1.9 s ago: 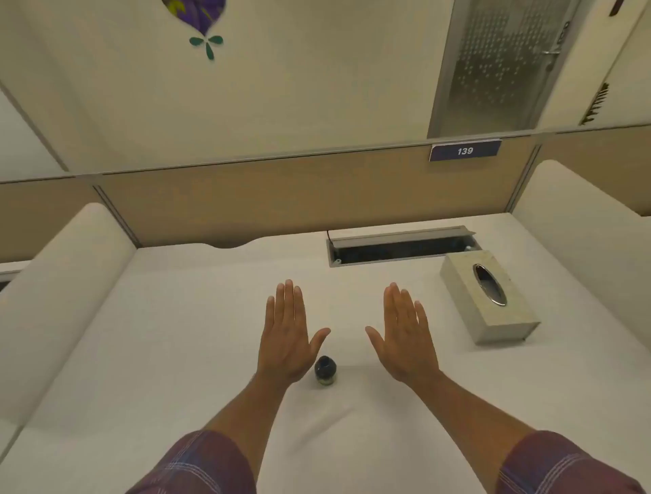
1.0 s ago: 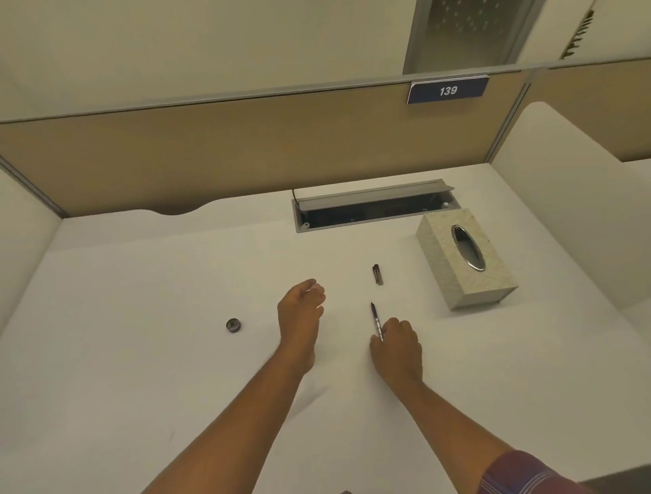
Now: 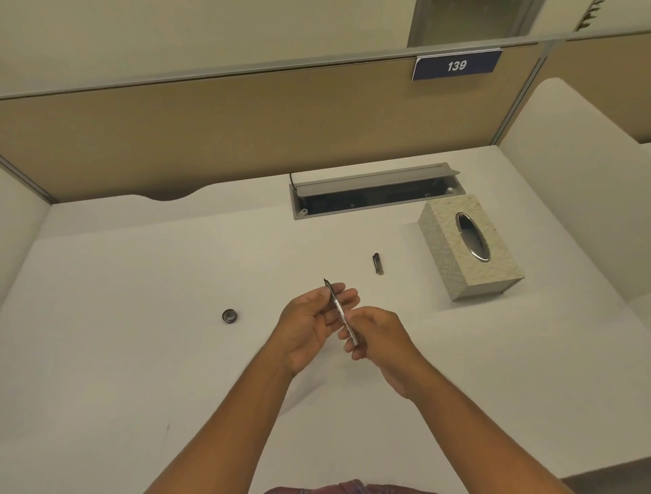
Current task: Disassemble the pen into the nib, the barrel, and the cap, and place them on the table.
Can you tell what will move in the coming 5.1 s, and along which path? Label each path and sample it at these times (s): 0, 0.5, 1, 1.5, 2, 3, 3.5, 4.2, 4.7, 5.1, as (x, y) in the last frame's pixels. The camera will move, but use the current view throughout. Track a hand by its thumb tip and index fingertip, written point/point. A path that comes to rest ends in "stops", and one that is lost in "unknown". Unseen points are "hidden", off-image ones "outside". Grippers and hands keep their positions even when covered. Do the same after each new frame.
black pen nib section with red-tipped converter: (332, 290) (312, 294) (301, 296) (297, 294) (293, 292) (294, 297) (295, 296) (287, 294) (273, 298) (285, 309)
silver patterned pen barrel: (345, 321) (323, 322) (312, 320) (311, 328) (307, 326) (304, 327) (305, 326) (306, 335) (355, 318) (377, 313)
left hand: (324, 293)/(343, 292) (306, 296)/(323, 296) (297, 297)/(312, 295) (292, 296)/(310, 293) (287, 294)/(306, 290) (288, 296)/(308, 293) (288, 297)/(307, 292) (276, 290)/(293, 286) (263, 293)/(277, 287) (274, 303)/(290, 298)
right hand: (350, 317)/(338, 326) (332, 327)/(319, 338) (322, 323)/(314, 339) (317, 325)/(309, 341) (317, 329)/(306, 344) (309, 334)/(308, 345) (310, 334)/(309, 343) (309, 348)/(321, 351) (355, 330)/(361, 339) (380, 327)/(383, 333)

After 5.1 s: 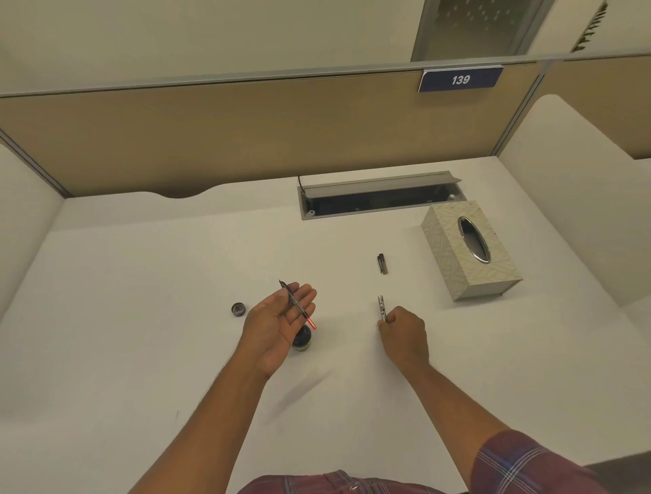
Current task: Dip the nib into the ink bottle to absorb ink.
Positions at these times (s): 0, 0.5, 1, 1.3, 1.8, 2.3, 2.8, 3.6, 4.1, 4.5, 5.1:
black pen nib section with red-tipped converter: (295, 300) (295, 300) (296, 304) (295, 303) (296, 304) (296, 304) (298, 306) (295, 310) (303, 315) (303, 325) (299, 319)
silver patterned pen barrel: (382, 309) (379, 312) (366, 317) (368, 320) (366, 324) (374, 313) (372, 316) (368, 312) hidden hidden hidden
left hand: (285, 294)/(300, 290) (286, 294)/(302, 290) (286, 297)/(302, 293) (286, 296)/(301, 293) (286, 296)/(301, 294) (285, 296)/(300, 293) (287, 297)/(302, 294) (286, 304)/(302, 300) (260, 314)/(269, 310) (291, 331)/(302, 318) (297, 329)/(301, 323)
right hand: (384, 322)/(387, 328) (379, 320)/(390, 323) (373, 326)/(386, 324) (376, 327)/(386, 326) (372, 331)/(384, 328) (375, 325)/(383, 332) (370, 325)/(383, 329) (310, 334)/(318, 327) (329, 315)/(325, 314) (319, 318)/(314, 318) (295, 307)/(303, 305)

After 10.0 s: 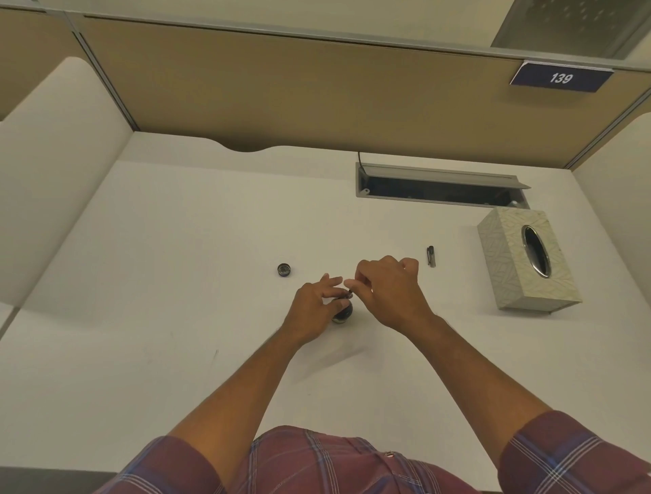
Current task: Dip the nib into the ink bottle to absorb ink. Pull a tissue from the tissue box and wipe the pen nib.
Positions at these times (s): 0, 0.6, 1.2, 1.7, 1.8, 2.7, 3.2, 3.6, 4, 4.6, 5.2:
black pen nib section with red-tipped converter: (349, 293) (347, 294) (348, 292) (348, 300) (348, 301) (356, 316) (359, 329) (357, 334) (359, 329) (437, 290) (553, 267)
left hand: (343, 303)/(351, 294) (342, 303)/(349, 294) (340, 301)/(349, 293) (322, 298)/(327, 289) (317, 300)/(322, 296) (352, 322)/(364, 324) (353, 323)/(364, 325) (349, 323)/(356, 322) (354, 319)/(359, 316) (437, 293)/(444, 295) (518, 247)/(516, 242)
right hand: (351, 275)/(362, 287) (349, 274)/(356, 281) (351, 273)/(355, 281) (357, 285)/(357, 289) (359, 288)/(358, 293) (372, 328)/(367, 329) (371, 351)/(369, 349) (375, 352)/(376, 344) (394, 318)/(393, 318) (435, 306)/(433, 308) (552, 283)/(547, 287)

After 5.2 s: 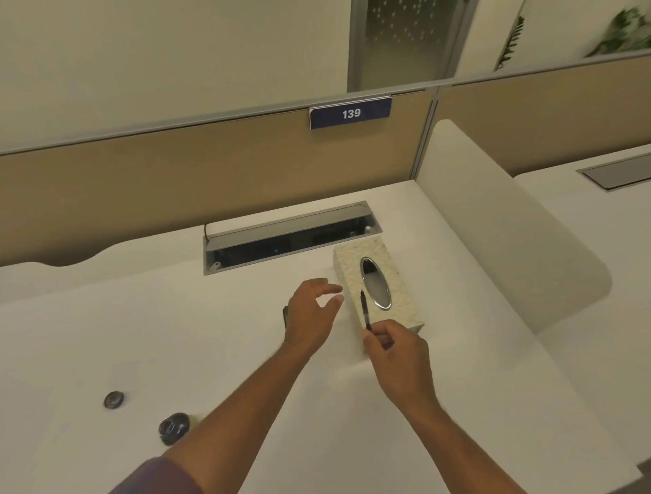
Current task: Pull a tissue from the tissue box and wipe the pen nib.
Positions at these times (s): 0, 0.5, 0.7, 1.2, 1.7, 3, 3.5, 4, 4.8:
black pen nib section with red-tipped converter: (365, 311) (404, 293) (405, 292) (398, 291) (395, 288) (210, 397) (190, 408) (187, 392) (186, 403)
white tissue: hidden hidden hidden (375, 274) (348, 256) (197, 371) (181, 366) (187, 377) (184, 379)
left hand: (340, 294)/(341, 288) (381, 291)/(370, 288) (377, 293)/(369, 294) (369, 273)/(369, 268) (339, 256)/(341, 256) (182, 376)/(199, 365) (168, 370)/(184, 373) (173, 382)/(185, 374) (173, 378)/(177, 369)
right hand: (366, 330)/(366, 334) (402, 311)/(402, 315) (405, 308)/(405, 313) (397, 308)/(394, 313) (395, 305)/(390, 311) (221, 397)/(220, 410) (207, 415)/(204, 426) (201, 404)/(199, 410) (204, 413)/(205, 428)

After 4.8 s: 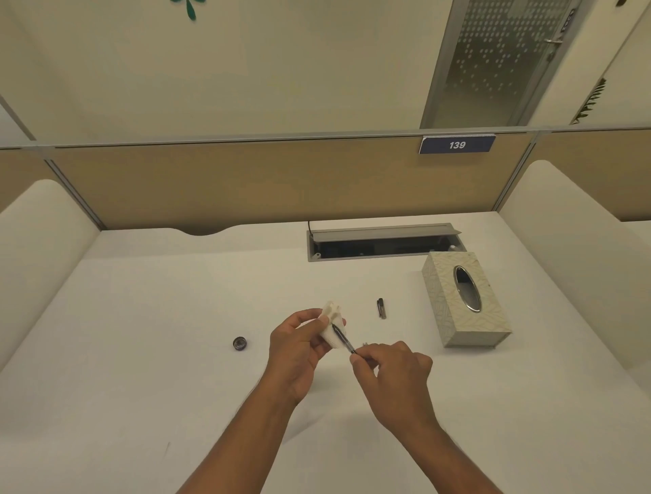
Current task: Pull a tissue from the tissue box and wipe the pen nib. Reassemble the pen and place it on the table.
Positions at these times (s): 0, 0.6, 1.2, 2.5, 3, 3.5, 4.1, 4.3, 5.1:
black pen nib section with red-tipped converter: (343, 338) (338, 336) (335, 336) (330, 344) (338, 362) (343, 366) (343, 348) (339, 339) (324, 334)
silver patterned pen barrel: (365, 344) (365, 344) (365, 344) (365, 344) (365, 344) (365, 344) (372, 340) (372, 335) (358, 364)
white tissue: (332, 324) (333, 328) (331, 329) (315, 359) (335, 374) (338, 372) (338, 352) (334, 343) (320, 338)
left hand: (325, 321)/(326, 316) (318, 332)/(333, 318) (318, 325)/(331, 313) (313, 360)/(322, 338) (330, 359)/(348, 366) (331, 359)/(347, 363) (332, 340)/(348, 343) (327, 331)/(343, 333) (314, 328)/(328, 329)
right hand: (358, 347)/(354, 361) (351, 344)/(348, 355) (349, 345)/(346, 363) (340, 360)/(335, 370) (344, 371)/(340, 377) (380, 365)/(379, 370) (372, 361)/(378, 367) (372, 360)/(377, 367) (361, 382)/(366, 386)

